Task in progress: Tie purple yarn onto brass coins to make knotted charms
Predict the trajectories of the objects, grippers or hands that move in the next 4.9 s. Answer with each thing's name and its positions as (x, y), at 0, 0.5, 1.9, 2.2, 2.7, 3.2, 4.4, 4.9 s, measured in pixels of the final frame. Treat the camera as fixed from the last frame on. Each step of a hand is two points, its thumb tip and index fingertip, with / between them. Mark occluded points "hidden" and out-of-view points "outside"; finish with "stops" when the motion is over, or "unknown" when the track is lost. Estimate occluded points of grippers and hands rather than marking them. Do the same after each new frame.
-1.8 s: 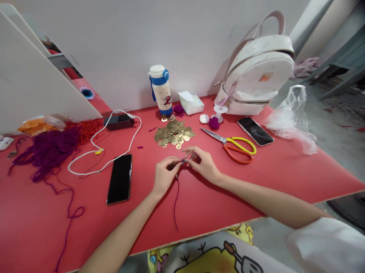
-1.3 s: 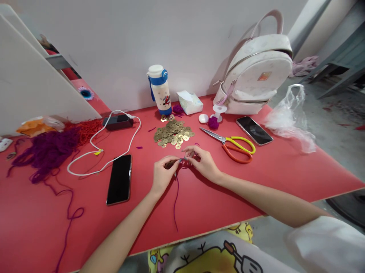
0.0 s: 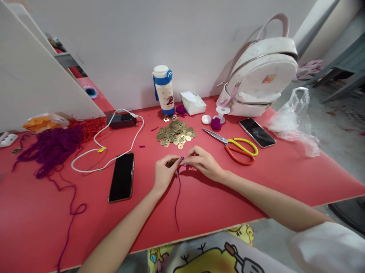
purple yarn strand with brass coins: (180, 162) (181, 162) (182, 161) (183, 163) (184, 163) (183, 163) (183, 165) (188, 166)
left hand: (181, 159)/(182, 160) (183, 161)/(184, 161) (183, 161)/(185, 161) (183, 162)/(185, 162) (184, 162)/(185, 162) (183, 162)/(185, 163) (186, 164)/(185, 163) (191, 168)/(191, 170)
right hand: (190, 160)/(181, 164) (187, 158)/(185, 160) (188, 157)/(186, 159) (186, 159)/(186, 160) (191, 152)/(193, 154) (211, 113)/(212, 116) (182, 164)/(189, 169) (182, 166)/(187, 169)

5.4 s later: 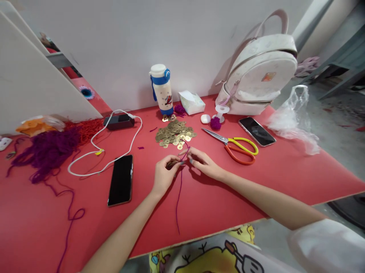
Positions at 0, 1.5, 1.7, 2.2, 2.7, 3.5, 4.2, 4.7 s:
left hand: (182, 163)/(181, 162) (186, 166)/(182, 167) (186, 166)/(182, 168) (188, 167)/(182, 170) (188, 168)/(183, 171) (189, 167)/(182, 168) (181, 159)/(180, 164) (182, 163)/(182, 165)
right hand: (188, 161)/(182, 159) (197, 149)/(195, 157) (197, 148)/(196, 156) (197, 147)/(201, 156) (200, 142)/(204, 150) (203, 138)/(206, 146) (186, 159)/(185, 159) (187, 161)/(186, 167)

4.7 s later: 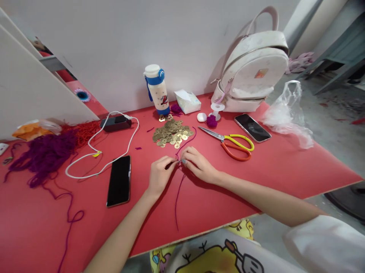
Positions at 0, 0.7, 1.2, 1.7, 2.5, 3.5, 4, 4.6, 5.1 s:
purple yarn strand with brass coins: (179, 163) (182, 168) (181, 165) (179, 163) (180, 163) (172, 161) (172, 160) (174, 160) (171, 159)
left hand: (179, 162)/(179, 164) (180, 166)/(182, 167) (180, 162)/(182, 164) (177, 160)/(177, 161) (179, 163)/(179, 164) (173, 157)/(172, 158) (173, 157)/(171, 159) (173, 158)/(173, 160) (169, 155)/(169, 157)
right hand: (184, 160)/(183, 166) (181, 161)/(185, 169) (182, 165)/(180, 158) (185, 158)/(182, 159) (187, 156)/(187, 157) (179, 167)/(174, 162) (178, 170)/(172, 166) (177, 174)/(174, 166) (185, 179)/(182, 182)

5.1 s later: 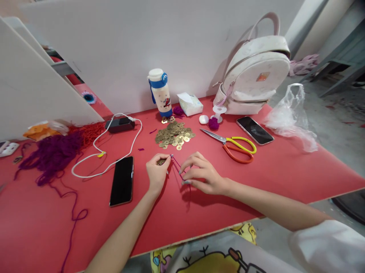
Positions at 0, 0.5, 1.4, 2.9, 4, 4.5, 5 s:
purple yarn strand with brass coins: (173, 160) (176, 162) (177, 162) (179, 164) (181, 163) (182, 164) (179, 163)
left hand: (171, 156)/(171, 158) (173, 158)/(173, 159) (176, 159)/(176, 158) (179, 162)/(181, 161) (181, 163)/(181, 162) (183, 164)/(184, 164) (179, 161)/(178, 159)
right hand: (186, 180)/(184, 182) (190, 168)/(177, 163) (187, 158)/(185, 156) (185, 161)/(185, 161) (188, 155)/(190, 156) (203, 130)/(206, 131) (183, 162)/(183, 162)

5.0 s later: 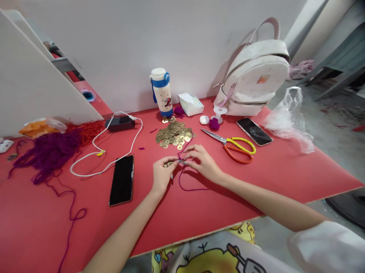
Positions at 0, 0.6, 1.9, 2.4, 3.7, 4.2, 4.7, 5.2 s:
purple yarn strand with brass coins: (181, 162) (188, 166) (184, 165) (183, 168) (181, 168) (180, 165) (182, 166) (184, 162)
left hand: (180, 161)/(179, 159) (192, 167)/(188, 166) (187, 162)/(189, 166) (186, 159)/(185, 165) (181, 157)/(178, 165) (180, 157)/(177, 167) (182, 158)/(183, 161) (182, 159)/(183, 165)
right hand: (184, 161)/(184, 162) (186, 164)/(188, 169) (195, 145)/(193, 152) (195, 147)/(193, 153) (187, 169)/(191, 175) (189, 168)/(191, 174) (190, 164)/(192, 171) (191, 158)/(189, 160)

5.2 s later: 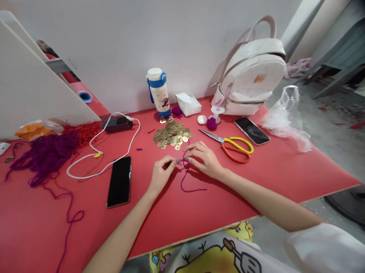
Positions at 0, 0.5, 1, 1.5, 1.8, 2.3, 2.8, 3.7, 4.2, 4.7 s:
purple yarn strand with brass coins: (181, 163) (181, 164) (183, 166) (183, 168) (181, 168) (184, 171) (173, 163) (182, 166) (184, 162) (184, 162)
left hand: (179, 159)/(180, 166) (179, 160)/(179, 167) (182, 165)/(182, 168) (180, 169)/(182, 169) (182, 164)/(181, 167) (185, 172)/(183, 177) (171, 157)/(171, 158) (181, 163)/(183, 165) stops
right hand: (188, 159)/(186, 161) (184, 163)/(185, 164) (185, 165)/(185, 168) (183, 164)/(185, 168) (182, 170)/(181, 168) (196, 140)/(199, 147) (185, 161)/(177, 160) (185, 164)/(184, 170) (189, 153)/(186, 159) (190, 153)/(187, 160)

